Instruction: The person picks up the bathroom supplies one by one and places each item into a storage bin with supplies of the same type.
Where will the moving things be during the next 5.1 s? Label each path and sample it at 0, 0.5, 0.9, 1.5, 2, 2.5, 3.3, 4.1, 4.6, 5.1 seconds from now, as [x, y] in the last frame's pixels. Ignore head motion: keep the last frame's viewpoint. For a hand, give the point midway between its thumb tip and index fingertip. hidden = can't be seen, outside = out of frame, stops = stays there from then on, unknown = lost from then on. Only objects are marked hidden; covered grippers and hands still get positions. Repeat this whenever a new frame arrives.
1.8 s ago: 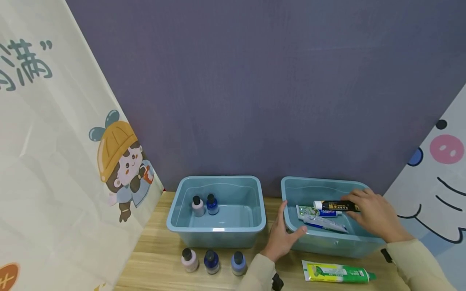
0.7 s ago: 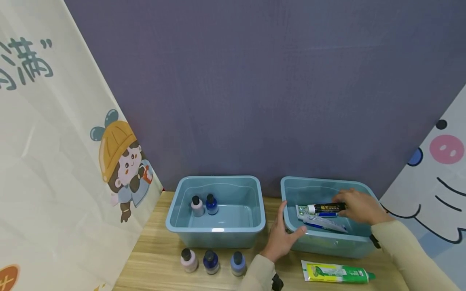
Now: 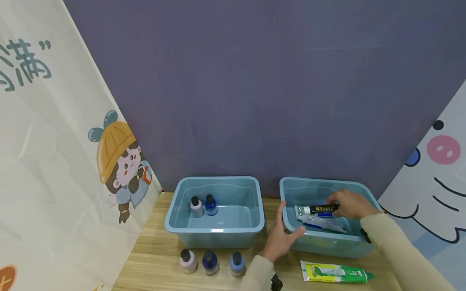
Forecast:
black toothpaste tube with white cap: [323, 209] [321, 211] [321, 211] [321, 212] [320, 213] [323, 229] hidden hidden hidden hidden
right hand: [334, 213] [334, 215] [334, 216] [333, 215] [334, 217] [335, 214] [335, 214] [339, 224] [347, 242] [347, 266]

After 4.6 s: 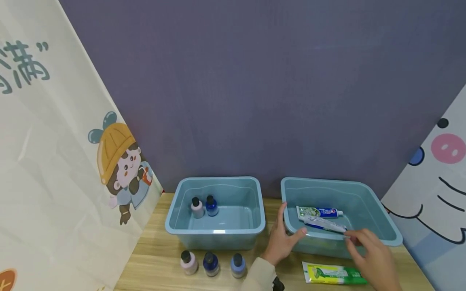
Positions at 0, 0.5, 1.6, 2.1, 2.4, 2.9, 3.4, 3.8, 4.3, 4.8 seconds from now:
right hand: [349, 242] [349, 266] [342, 283] stops

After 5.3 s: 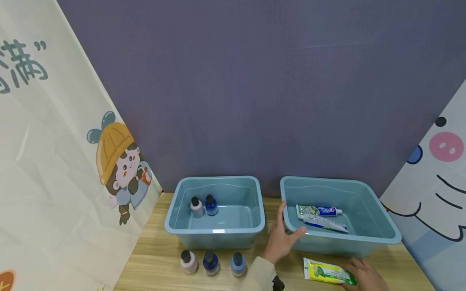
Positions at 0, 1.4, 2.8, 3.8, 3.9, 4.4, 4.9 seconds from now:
yellow and green toothpaste tube: [338, 273] [339, 269] [340, 261] [341, 254] [341, 253] [342, 251] [344, 252]
right hand: [342, 282] [346, 276] [352, 269] [353, 263] [353, 262] [356, 259] [359, 260]

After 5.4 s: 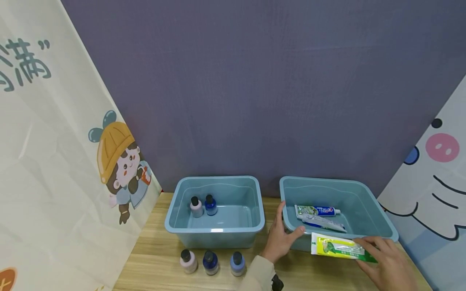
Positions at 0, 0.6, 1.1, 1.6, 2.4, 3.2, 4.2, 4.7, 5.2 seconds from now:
yellow and green toothpaste tube: [344, 248] [346, 243] [344, 238] [343, 232] [340, 224] [341, 216] [340, 208] [337, 205] [334, 203]
right hand: [360, 256] [362, 251] [361, 244] [359, 237] [356, 230] [357, 219] [355, 212] [348, 210] [348, 208]

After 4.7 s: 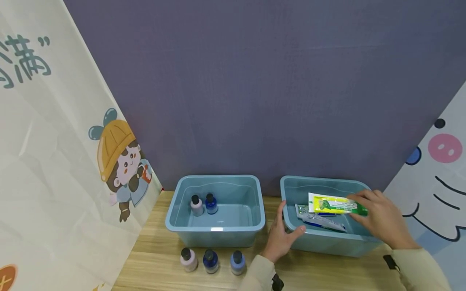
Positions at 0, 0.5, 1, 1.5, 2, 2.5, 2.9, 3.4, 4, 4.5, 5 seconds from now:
yellow and green toothpaste tube: [338, 205] [335, 203] [329, 204] [326, 203] [324, 203] [321, 202] [319, 202] [316, 203] [316, 203] [316, 203] [321, 220]
right hand: [349, 210] [349, 208] [344, 207] [340, 205] [338, 206] [336, 206] [332, 205] [331, 207] [332, 207] [332, 206] [334, 197]

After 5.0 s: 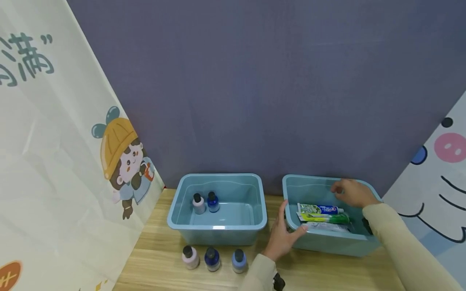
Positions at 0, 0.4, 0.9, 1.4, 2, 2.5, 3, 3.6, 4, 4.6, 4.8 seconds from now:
left hand: [298, 214] [298, 214] [298, 214] [295, 217] [292, 247] [270, 269] [233, 260] [199, 251] [192, 249] stops
right hand: [337, 197] [338, 200] [336, 206] [330, 218] [315, 231] [287, 228] [264, 222] [261, 214] stops

